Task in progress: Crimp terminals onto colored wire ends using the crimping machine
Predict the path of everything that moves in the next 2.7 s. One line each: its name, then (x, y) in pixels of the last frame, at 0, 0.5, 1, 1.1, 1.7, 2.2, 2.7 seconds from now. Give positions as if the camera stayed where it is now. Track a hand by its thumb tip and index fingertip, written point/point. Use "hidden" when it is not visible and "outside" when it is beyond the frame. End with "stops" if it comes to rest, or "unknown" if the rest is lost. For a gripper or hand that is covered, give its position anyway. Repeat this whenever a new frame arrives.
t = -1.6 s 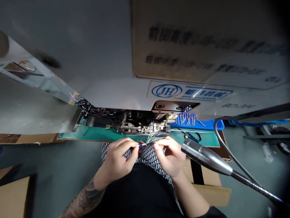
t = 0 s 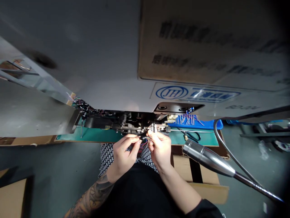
short cable with colored wires: (144, 140) (143, 146) (143, 147) (143, 147) (144, 140) (143, 139) (143, 145)
left hand: (138, 139)/(141, 141) (139, 144)/(141, 146) (138, 147)/(140, 153) (138, 147)/(139, 152) (139, 141)/(141, 143) (138, 140)/(141, 141) (139, 144)/(139, 150)
right hand: (148, 130)/(146, 137) (148, 142)/(145, 140) (148, 149)/(146, 150) (148, 149)/(146, 149) (149, 131)/(148, 138) (147, 131)/(145, 136) (147, 148)/(143, 142)

